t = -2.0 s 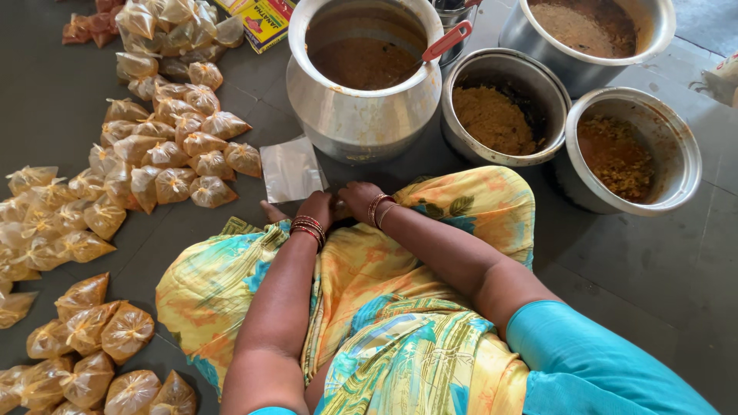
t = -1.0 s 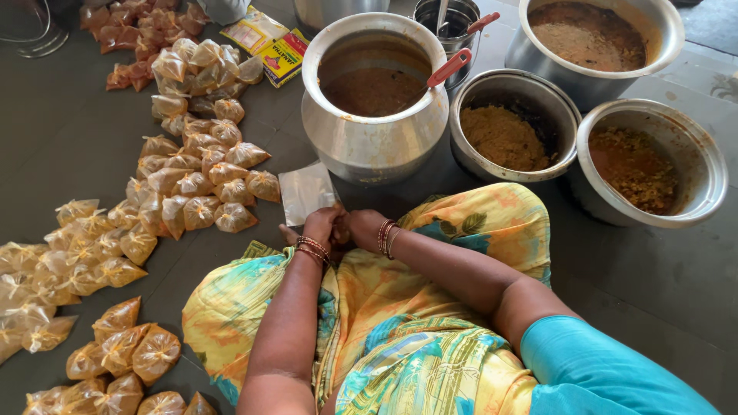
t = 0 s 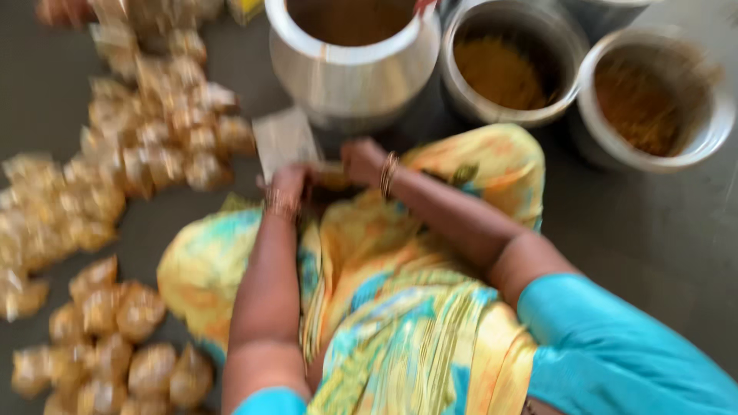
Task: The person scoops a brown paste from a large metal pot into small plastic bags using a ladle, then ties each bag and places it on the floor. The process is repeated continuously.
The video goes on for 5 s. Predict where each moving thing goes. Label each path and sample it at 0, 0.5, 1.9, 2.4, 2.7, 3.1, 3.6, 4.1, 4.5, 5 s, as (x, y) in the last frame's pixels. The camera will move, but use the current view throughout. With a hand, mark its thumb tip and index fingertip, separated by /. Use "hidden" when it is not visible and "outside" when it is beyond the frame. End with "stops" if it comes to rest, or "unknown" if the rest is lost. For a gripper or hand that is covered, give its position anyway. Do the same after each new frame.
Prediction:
small plastic bag of brown paste: (330, 178) (340, 166) (266, 87) (300, 154) (328, 203) (324, 200) (331, 188) (329, 175) (339, 173) (334, 184)
left hand: (310, 167)/(313, 179) (315, 160)/(313, 167) (259, 123)/(266, 128) (284, 168)/(286, 174) (296, 164)/(311, 186) (313, 169)/(317, 179) (318, 171)/(320, 173) (324, 163)/(318, 165) (318, 170)/(317, 162) (323, 165)/(322, 166)
right hand: (348, 167)/(351, 166) (358, 147)/(347, 150) (318, 104)/(325, 114) (334, 157)/(332, 154) (341, 198)/(325, 187) (326, 189)/(321, 184) (332, 168)/(325, 163) (323, 155)/(323, 151) (326, 156)/(322, 156) (329, 165)/(322, 163)

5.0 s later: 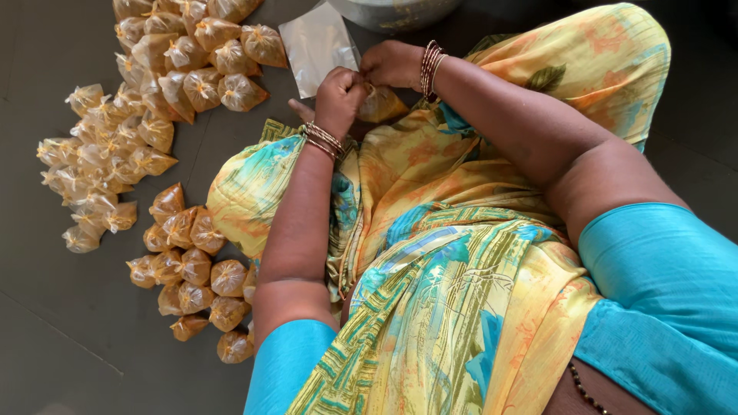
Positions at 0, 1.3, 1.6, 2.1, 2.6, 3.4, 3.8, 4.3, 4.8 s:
small plastic bag of brown paste: (379, 104) (382, 123) (377, 124) (380, 120) (384, 121) (387, 113) (381, 124) (378, 118) (376, 89)
left hand: (363, 83)/(362, 84) (371, 99)/(369, 102) (366, 99)/(363, 101) (374, 96)/(367, 98) (379, 97)/(379, 93) (379, 106)/(377, 110) (379, 96)/(377, 102) (363, 101)/(366, 102) (368, 87)/(366, 90)
right hand: (373, 81)/(366, 79) (370, 113)/(387, 106) (370, 122)/(381, 114) (378, 113)/(380, 104) (380, 115)/(382, 105) (385, 113)/(396, 107) (378, 122)/(386, 119) (369, 102)/(372, 92) (379, 91)/(375, 79)

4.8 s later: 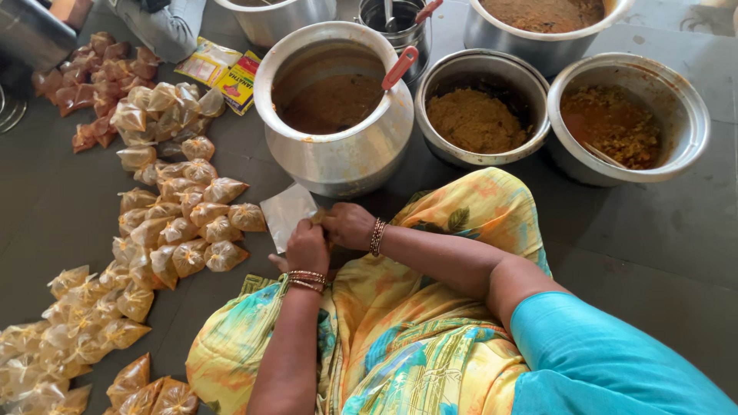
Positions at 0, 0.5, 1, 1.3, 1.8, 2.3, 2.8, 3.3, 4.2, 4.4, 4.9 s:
small plastic bag of brown paste: (326, 234) (331, 252) (341, 246) (340, 249) (345, 250) (340, 246) (334, 242) (321, 272) (327, 268) stops
left hand: (320, 233)/(319, 235) (323, 239)/(318, 240) (324, 233)/(325, 233) (325, 235)/(325, 235) (327, 244)/(327, 242) (324, 232)/(324, 234) (329, 244)/(312, 244) (278, 258)/(292, 235) (329, 285)/(300, 268) (336, 276)/(308, 269) (341, 263)/(320, 259)
right hand: (330, 235)/(325, 226) (329, 242)/(325, 235) (331, 231)/(330, 231) (329, 233)/(328, 234) (331, 239)/(327, 240) (331, 240)/(320, 227) (330, 230)/(330, 224) (321, 262)/(322, 254) stops

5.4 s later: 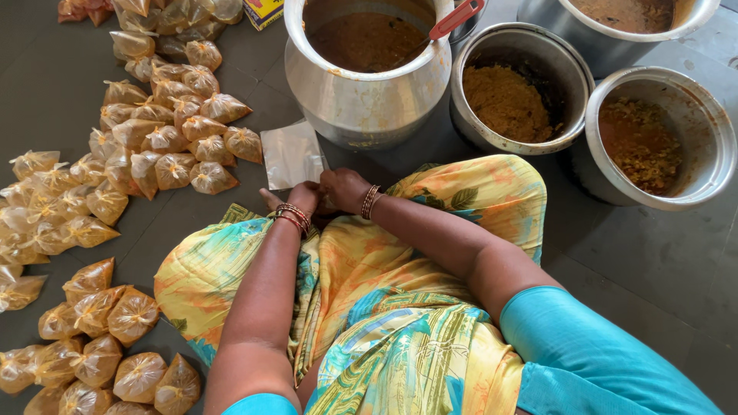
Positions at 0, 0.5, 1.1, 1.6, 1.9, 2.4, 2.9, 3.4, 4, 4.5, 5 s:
right hand: (325, 194)/(326, 186) (333, 185)/(330, 178) (332, 186)/(329, 175) (329, 185)/(329, 176) (327, 182)/(329, 177) (330, 184)/(330, 177) (339, 198)/(338, 186) (337, 195)/(341, 189) (340, 198)/(342, 193) (332, 199)/(333, 193) (335, 191)/(333, 183)

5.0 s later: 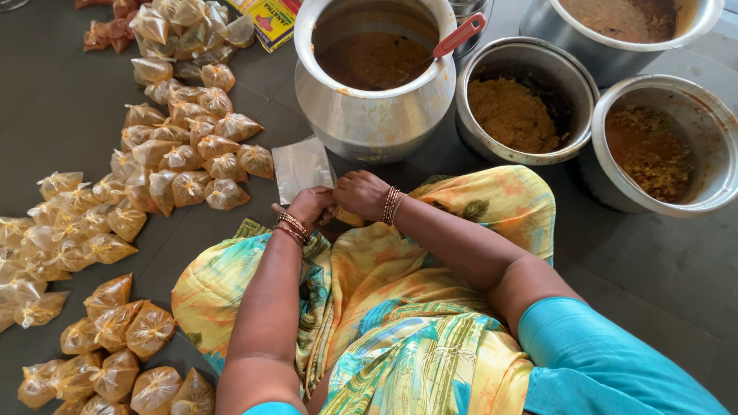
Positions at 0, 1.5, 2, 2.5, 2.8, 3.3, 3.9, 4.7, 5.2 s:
small plastic bag of brown paste: (347, 214) (361, 206) (354, 204) (349, 195) (352, 189) (349, 190) (351, 192) (347, 187) (350, 203)
left hand: (336, 194)/(335, 199) (348, 196)/(348, 197) (348, 192)/(345, 188) (339, 177)/(334, 180) (340, 172)/(337, 172) (333, 175)/(338, 174) (336, 181)/(337, 176) (345, 181)/(343, 176) (351, 190)/(351, 189)
right hand: (342, 203)/(340, 194) (349, 190)/(345, 193) (342, 187)/(340, 189) (345, 178)/(342, 177) (343, 170)/(340, 168) (343, 177)/(339, 171) (345, 180)/(338, 175) (352, 175)/(355, 175) (354, 197)/(357, 190)

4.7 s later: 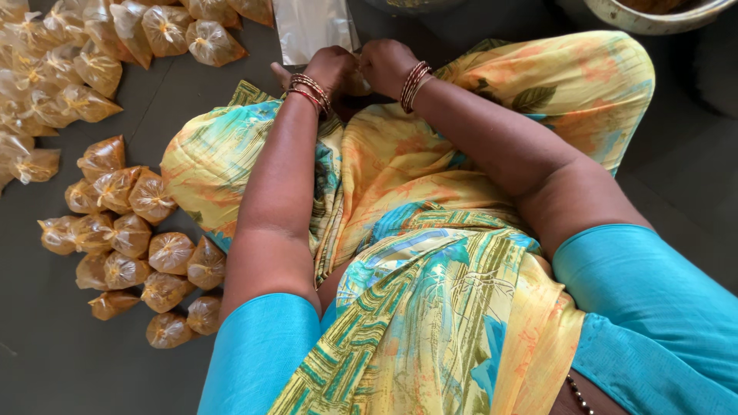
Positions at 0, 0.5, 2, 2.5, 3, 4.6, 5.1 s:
small plastic bag of brown paste: (357, 83) (362, 103) (366, 102) (365, 102) (401, 78) (230, 254) (230, 254)
left hand: (356, 74)/(354, 67) (365, 88)/(364, 86) (361, 90)/(360, 85) (365, 86)/(362, 82) (403, 80)/(393, 71) (206, 204)/(201, 200) unknown
right hand: (365, 67)/(369, 68) (366, 96)/(371, 87) (367, 102)/(373, 92) (366, 101)/(375, 91) (405, 66)/(405, 64) (402, 39)/(408, 35) (402, 51)/(408, 42)

